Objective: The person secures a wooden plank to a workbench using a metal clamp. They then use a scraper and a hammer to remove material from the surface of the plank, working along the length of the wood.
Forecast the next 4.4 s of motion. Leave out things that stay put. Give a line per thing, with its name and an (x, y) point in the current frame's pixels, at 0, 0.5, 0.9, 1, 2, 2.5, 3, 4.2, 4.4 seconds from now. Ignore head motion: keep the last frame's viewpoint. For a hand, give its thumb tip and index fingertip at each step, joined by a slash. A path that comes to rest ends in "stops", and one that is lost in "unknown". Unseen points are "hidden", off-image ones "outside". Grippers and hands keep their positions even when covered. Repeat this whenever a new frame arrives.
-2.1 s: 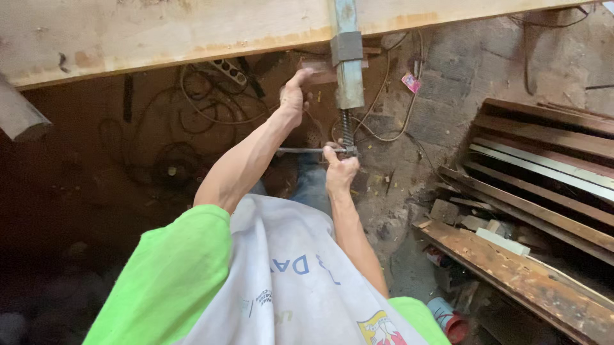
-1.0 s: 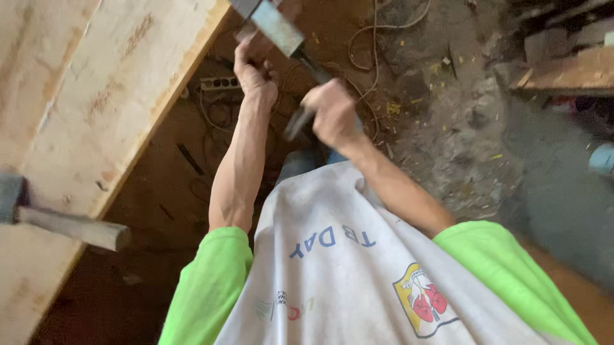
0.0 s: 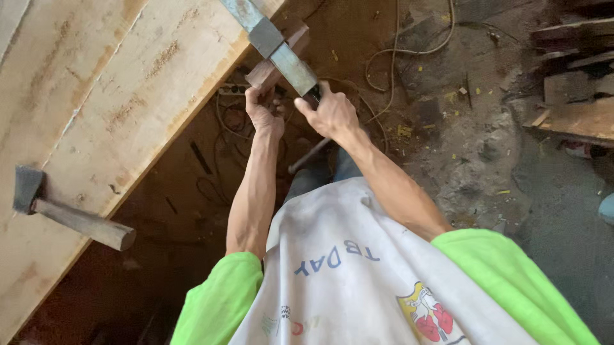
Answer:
blue metal bar clamp: (266, 38) (273, 12) (282, 18) (282, 14) (267, 16) stops
metal clamp handle rod: (310, 154) (310, 154) (310, 154) (310, 154) (340, 142) (354, 104) (339, 137) (384, 74) (372, 88)
small wooden block: (278, 58) (286, 61) (286, 69) (287, 64) (281, 39) (277, 36) (275, 36) (278, 39) (280, 41)
left hand: (256, 87)/(265, 90) (261, 91)/(268, 94) (260, 93)/(270, 89) (263, 95)/(274, 89) (254, 69)/(263, 73) (251, 68)/(264, 69) (249, 71)/(263, 68) (254, 70)/(267, 69) (255, 74)/(269, 71)
right hand: (305, 106)/(321, 90) (327, 105)/(324, 85) (317, 110)/(321, 95) (320, 108)/(325, 94) (341, 149)/(353, 130) (368, 85)/(355, 74) (350, 143)/(348, 117) (376, 116)/(426, 59) (394, 57)/(404, 32)

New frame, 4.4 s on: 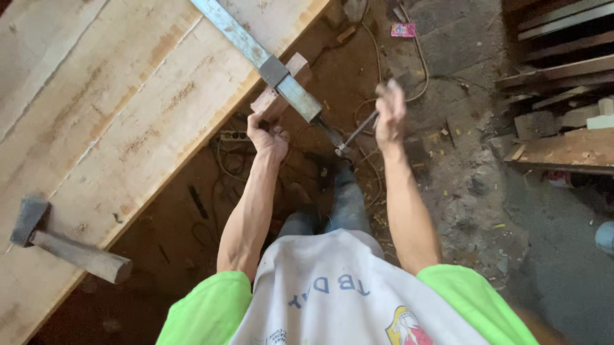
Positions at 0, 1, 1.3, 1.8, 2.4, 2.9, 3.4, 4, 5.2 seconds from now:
blue metal bar clamp: (273, 72) (273, 72) (273, 72) (273, 72) (288, 69) (302, 57) (298, 81) (306, 69) (300, 90)
metal clamp handle rod: (361, 129) (350, 145) (322, 175) (309, 165) (378, 126) (371, 123) (352, 163) (350, 150) (391, 128)
small wooden block: (281, 87) (281, 84) (281, 86) (298, 80) (300, 87) stops
left hand: (257, 114)/(270, 113) (260, 113)/(271, 112) (259, 115)/(267, 113) (285, 109)/(266, 127) (352, 102)/(342, 93) (366, 98)/(356, 89) (359, 101)/(352, 98) (340, 131)/(340, 124) (349, 146)/(351, 146)
right hand: (380, 104)/(387, 83) (357, 119)/(357, 108) (329, 177)/(310, 184) (301, 180)/(321, 146) (405, 87)/(396, 85) (380, 115)/(379, 109) (335, 157)/(335, 164) (320, 178)/(325, 157) (411, 69)/(414, 63)

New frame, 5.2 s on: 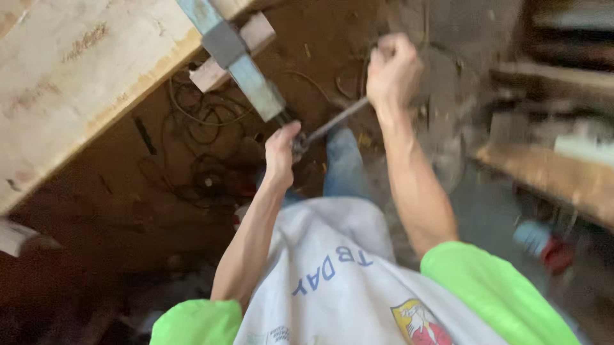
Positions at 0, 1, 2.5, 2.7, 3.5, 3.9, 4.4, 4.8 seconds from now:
blue metal bar clamp: (224, 44) outside (226, 53) (225, 69) (270, 61) (272, 48) (280, 49) (241, 45)
metal clamp handle rod: (340, 118) (365, 79) hidden (331, 128) (345, 141) (332, 139) (338, 141) (314, 138)
left hand: (294, 127)/(298, 127) (351, 70)/(363, 84) (303, 107)/(307, 115) (291, 130)/(295, 138) (315, 128)/(330, 139) (307, 122)/(333, 124) (317, 109)/(355, 120) (284, 96)/(315, 103)
right hand: (379, 48)/(384, 41) (366, 79)/(366, 68) unknown

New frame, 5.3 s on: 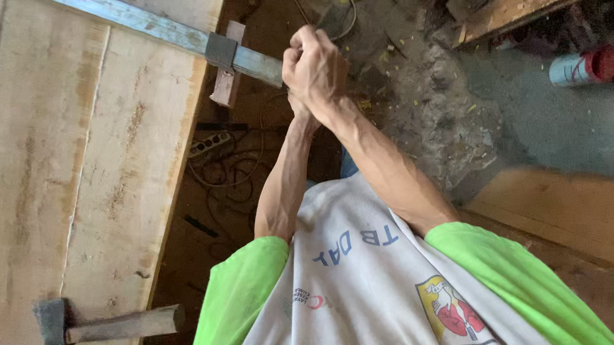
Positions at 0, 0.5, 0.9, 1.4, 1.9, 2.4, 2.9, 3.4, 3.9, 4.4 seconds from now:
blue metal bar clamp: (221, 51) (216, 69) (216, 81) (245, 61) (239, 57) (247, 35) (233, 51) (247, 52) (254, 51) (237, 74)
metal clamp handle rod: (325, 72) (333, 69) (335, 80) (352, 81) (336, 116) (348, 88) (333, 116) (340, 103) (346, 93) (350, 84)
left hand: (289, 70)/(314, 60) (288, 107)/(305, 106) (284, 104)/(314, 89) (310, 106)/(338, 92) (319, 101)/(344, 87) (308, 80)/(340, 69) (323, 74)/(327, 80) (320, 64)/(327, 74) (344, 83)/(350, 97) (326, 120)/(332, 130)
right hand: (298, 43)/(300, 44) outside (332, 13)/(338, 19) (337, 32)/(339, 43) (307, 81)/(308, 91) (353, 91)/(343, 82) (332, 116)/(331, 112) (323, 69)/(328, 78) unknown

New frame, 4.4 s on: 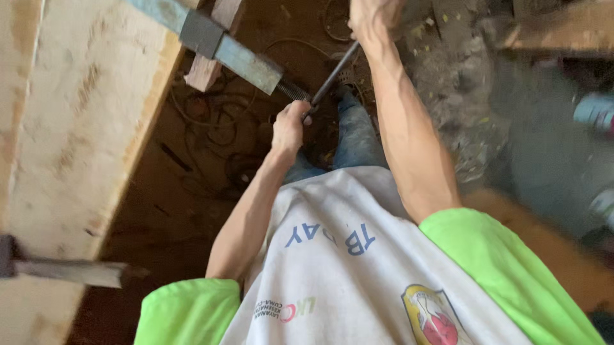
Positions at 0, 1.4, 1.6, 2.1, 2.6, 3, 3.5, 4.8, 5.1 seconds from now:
blue metal bar clamp: (201, 34) (211, 37) (213, 25) outside outside outside outside outside outside
metal clamp handle rod: (337, 71) (331, 90) (330, 85) (329, 51) (311, 39) (324, 19) outside hidden hidden
wooden-handled hatchet: (53, 269) (53, 269) (53, 269) (53, 269) (53, 269) (53, 269) (53, 269) outside outside
left hand: (298, 108)/(307, 119) (270, 88)/(308, 78) (271, 74)/(307, 69) (292, 32)/(336, 21) (298, 19)/(319, 11) (310, 1)/outside (304, 19)/(313, 15) (84, 160)/(84, 177) (96, 137)/(106, 136)
right hand: outside (312, 44)/(313, 54) (313, 41)/(312, 55) (328, 58)/(325, 41) (305, 32)/(312, 27) outside outside (199, 18)/outside (163, 67)/(163, 48)

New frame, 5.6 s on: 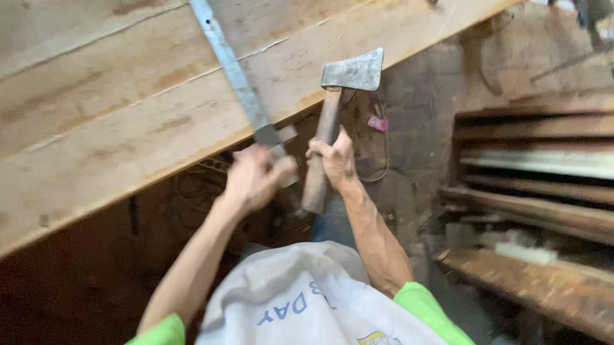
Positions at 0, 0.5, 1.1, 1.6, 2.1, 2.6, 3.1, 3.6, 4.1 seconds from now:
wooden-handled hatchet: (331, 117) (453, 13) (432, 46) outside outside outside outside outside outside
left hand: (291, 166)/(279, 153) (307, 106)/(280, 82) (313, 102)/(281, 88) (310, 86)/(280, 70) (309, 84)/(280, 69) (307, 80)/(275, 72) (308, 76)/(274, 73) stops
right hand: (314, 141)/(320, 130) (394, 65)/(401, 76) (391, 94)/(395, 90) outside (355, 20)/(361, 19) outside (301, 3)/outside outside (280, 3)/(289, 2)

